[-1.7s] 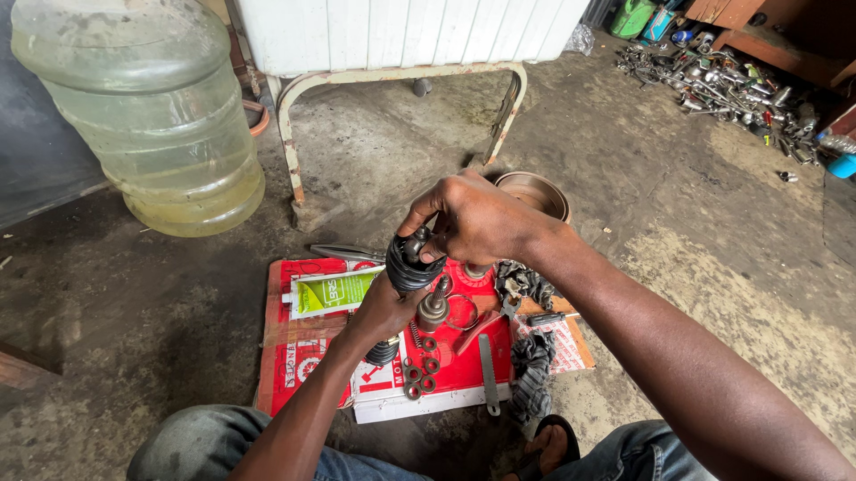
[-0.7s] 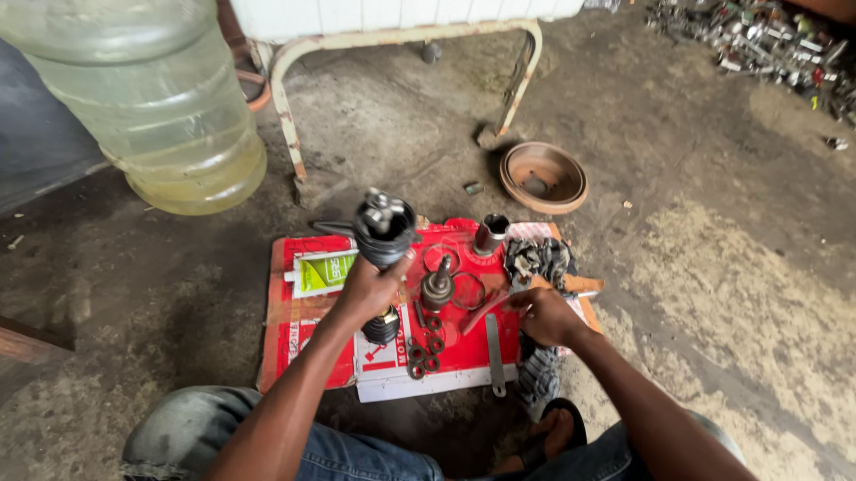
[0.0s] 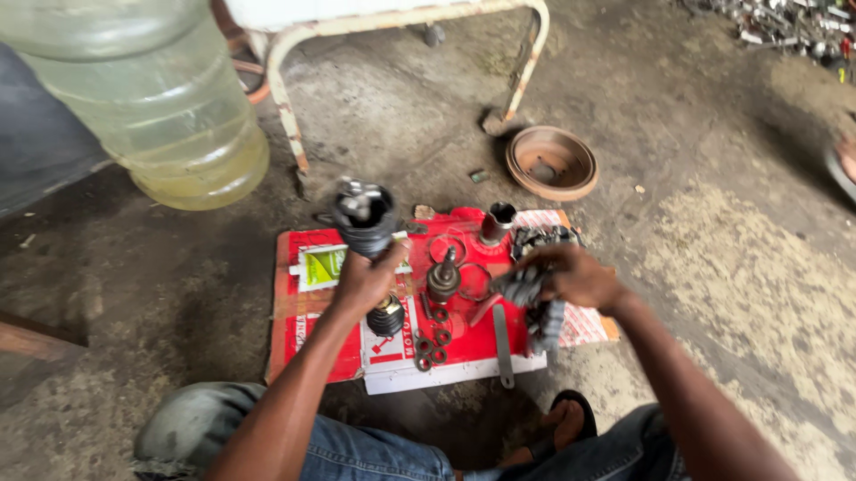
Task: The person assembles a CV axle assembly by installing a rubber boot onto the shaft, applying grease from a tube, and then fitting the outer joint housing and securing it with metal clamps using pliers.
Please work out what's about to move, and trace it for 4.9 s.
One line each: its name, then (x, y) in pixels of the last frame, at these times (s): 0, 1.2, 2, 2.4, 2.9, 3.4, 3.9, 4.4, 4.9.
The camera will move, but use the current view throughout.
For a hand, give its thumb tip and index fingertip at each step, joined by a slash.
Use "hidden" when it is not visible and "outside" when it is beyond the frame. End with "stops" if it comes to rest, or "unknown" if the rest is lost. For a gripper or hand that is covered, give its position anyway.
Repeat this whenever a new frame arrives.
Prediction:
CV axle shaft with black rubber boots: (369, 246) (393, 257) (381, 238) (398, 258) (399, 257) (382, 222) (393, 258) (376, 222) (385, 243)
grey striped rag: (538, 299) (345, 299) (323, 296) (372, 274) (333, 292) (313, 302) (343, 277) (318, 296) (479, 276)
left hand: (409, 243)/(400, 254) (422, 261)/(410, 226) (417, 260)/(421, 234) (414, 255)/(418, 234) (419, 263)/(423, 239) (400, 239)/(420, 230) (415, 255)/(419, 238) (408, 252)/(414, 238) (408, 245)/(410, 233)
right hand: (549, 290)/(520, 273) (405, 219)/(413, 208) (388, 209)/(412, 208) (413, 223)/(396, 205) (424, 210)/(384, 206) (378, 198)/(410, 191) (426, 211)/(380, 209) (432, 188)/(428, 194) (527, 247)/(511, 218)

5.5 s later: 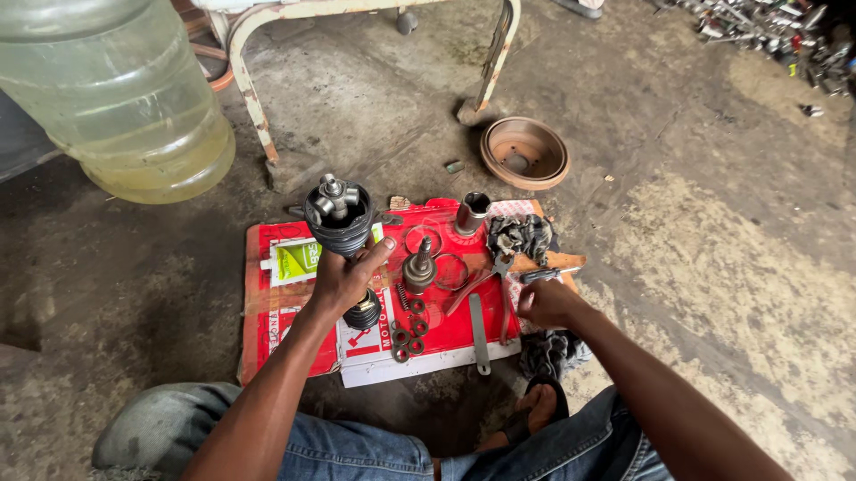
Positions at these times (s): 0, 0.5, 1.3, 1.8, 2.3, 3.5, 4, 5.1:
CV axle shaft with black rubber boots: (346, 246) (344, 239) (328, 234) (270, 227) (314, 240) (331, 308) (330, 313) (321, 315)
red-handled combination pliers: (490, 283) (491, 276) (494, 274) (505, 272) (500, 279) stops
small steel roller ring: (419, 326) (419, 326) (419, 326) (419, 326) (419, 326) (419, 326) (419, 326) (440, 315)
left hand: (389, 242)/(372, 256) (390, 240)/(377, 248) (379, 230)/(364, 234) (320, 209)/(301, 219) (360, 226)/(344, 230) (364, 316)/(353, 305) (347, 327)/(356, 305) (346, 322)/(358, 299)
right hand: (524, 313)/(523, 310) (510, 293)/(505, 285) (486, 304)/(478, 277) (500, 321)/(472, 292) (467, 325)/(457, 310) (496, 321)/(503, 308) (501, 315)/(503, 308) (440, 323)/(434, 297)

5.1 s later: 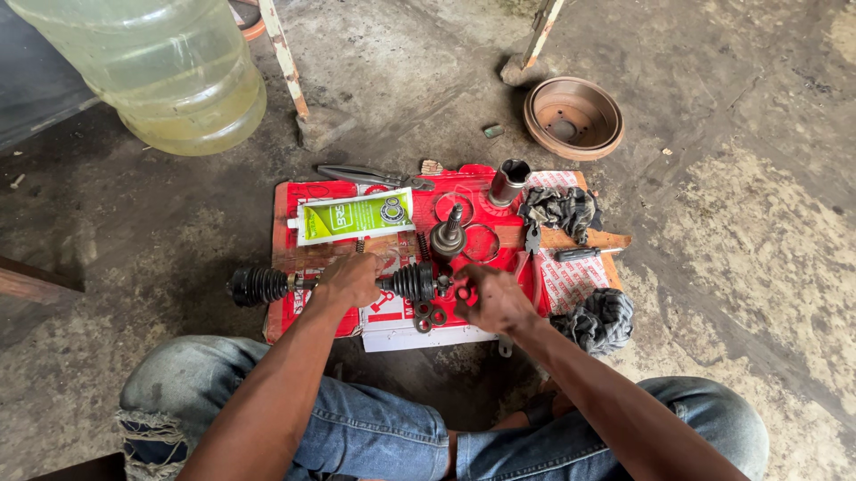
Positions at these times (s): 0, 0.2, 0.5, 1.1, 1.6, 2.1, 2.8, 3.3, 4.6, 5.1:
small steel roller ring: (463, 293) (451, 282) (441, 284) (444, 281) (441, 287) (441, 284) (443, 287) (451, 281) hidden (448, 285)
small steel roller ring: (437, 317) (437, 317) (437, 317) (437, 317) (437, 317) (437, 317) (448, 319) (467, 276) hidden hidden
left hand: (366, 292)/(380, 270) (364, 293)/(378, 278) (366, 293)/(377, 279) (363, 291)/(382, 268) (363, 293)/(377, 281) (363, 294)/(372, 284) (364, 294)/(372, 281) (365, 294)/(370, 286) (373, 298)/(381, 284) (375, 299)/(381, 286)
right hand: (461, 301)/(457, 275) (451, 295)/(446, 265) (441, 295)/(431, 272) (452, 298)/(448, 283) (462, 285)/(423, 276) (443, 295)/(462, 290) (456, 330)/(453, 316) (464, 287)/(461, 273) (443, 305)/(435, 291) (417, 342)/(412, 320)

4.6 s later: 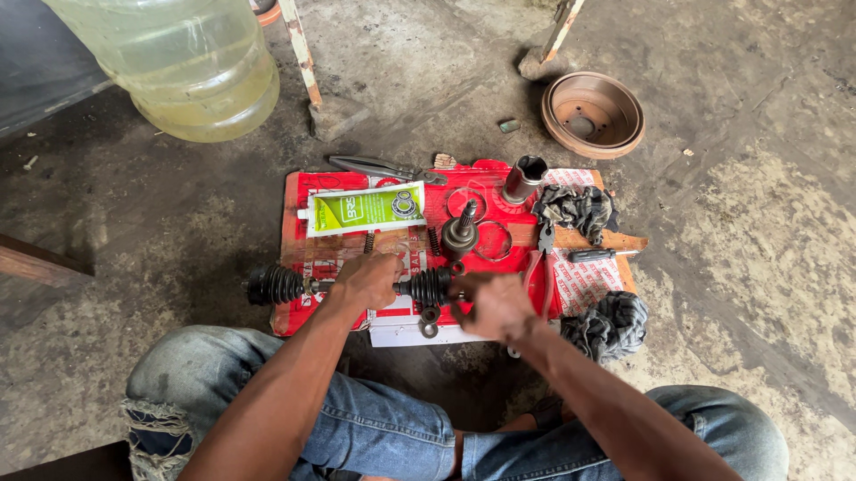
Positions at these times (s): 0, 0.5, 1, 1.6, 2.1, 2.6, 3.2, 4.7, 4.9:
small steel roller ring: (431, 314) (429, 322) (447, 313) (468, 302) (480, 271) (467, 285) hidden hidden hidden
left hand: (385, 294)/(394, 280) (387, 295)/(393, 282) (386, 293)/(391, 284) (386, 294)/(395, 281) (390, 306)/(389, 287) (393, 300)/(391, 286) (389, 302)/(386, 295) stops
right hand: (457, 304)/(449, 289) (429, 340)/(425, 318) (450, 331)/(438, 313) (484, 310)/(467, 303) (486, 278)/(478, 265) (481, 305)/(461, 277) (470, 307)/(458, 273) stops

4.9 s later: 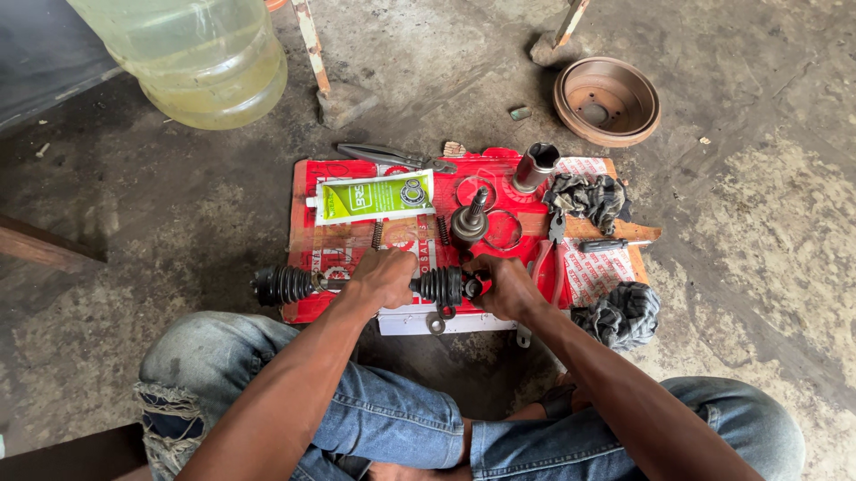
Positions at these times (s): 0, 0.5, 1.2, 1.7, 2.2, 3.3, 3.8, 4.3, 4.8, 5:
CV axle shaft with black rubber boots: (368, 285) (368, 285) (419, 257) (432, 236) (422, 226) (441, 218) (434, 220) (421, 217) (405, 218) (411, 224)
pointed snap-ring pliers with faded red handles: hidden (739, 260) (739, 260) (739, 260) (739, 260) (737, 251) (729, 197) (701, 256) (646, 254) (608, 234)
left hand: (402, 296)/(394, 286) (403, 297)/(395, 284) (445, 267)/(436, 254) (453, 229)/(454, 162) (462, 147)/(464, 114) (470, 151)/(470, 123) (473, 154)/(475, 125) (439, 139)/(440, 114) (439, 135)/(426, 120) (462, 140)/(444, 135)
right hand: (479, 301)/(469, 265) (481, 298)/(470, 267) (526, 256)/(508, 207) (500, 170)/(450, 152) (495, 174)/(510, 154) (682, 263)/(729, 252) (819, 207)/(796, 201) (773, 175)/(749, 204) (704, 170)/(677, 183) (647, 135)/(621, 158)

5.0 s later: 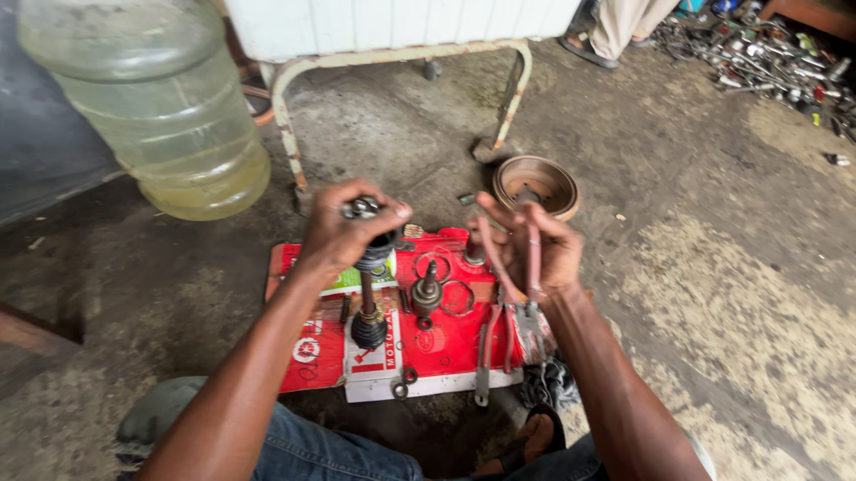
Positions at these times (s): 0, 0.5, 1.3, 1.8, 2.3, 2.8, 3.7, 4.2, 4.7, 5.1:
CV axle shaft with black rubber boots: (368, 281) (359, 282) (358, 282) (355, 284) (351, 283) (352, 285) (349, 282) (350, 287) (365, 287) (363, 285)
grey striped rag: (548, 383) (548, 383) (547, 354) (413, 205) (403, 222) (420, 224) (413, 207) (564, 360) (565, 386) (565, 386)
pointed snap-ring pliers with faded red handles: (520, 281) (430, 259) (434, 248) (410, 264) (409, 265) (418, 267) (404, 255) (411, 251) (427, 255) (428, 257)
left hand: (405, 215)/(392, 212) (393, 205)/(381, 197) (389, 205)/(380, 204) (392, 210)/(382, 207) (382, 205)/(372, 203) (390, 212)/(379, 211) (376, 208)/(363, 204) (385, 213)/(372, 211) (400, 221)/(384, 218) (411, 226)/(399, 220)
right hand: (537, 207)/(524, 224) (442, 168)/(431, 189) (552, 333)/(545, 325) (420, 203)/(439, 176) (415, 235)/(405, 231) (456, 176)/(415, 172) (436, 228)/(414, 197) (557, 346)/(545, 332) (450, 366)/(449, 362) (507, 263)/(514, 259)

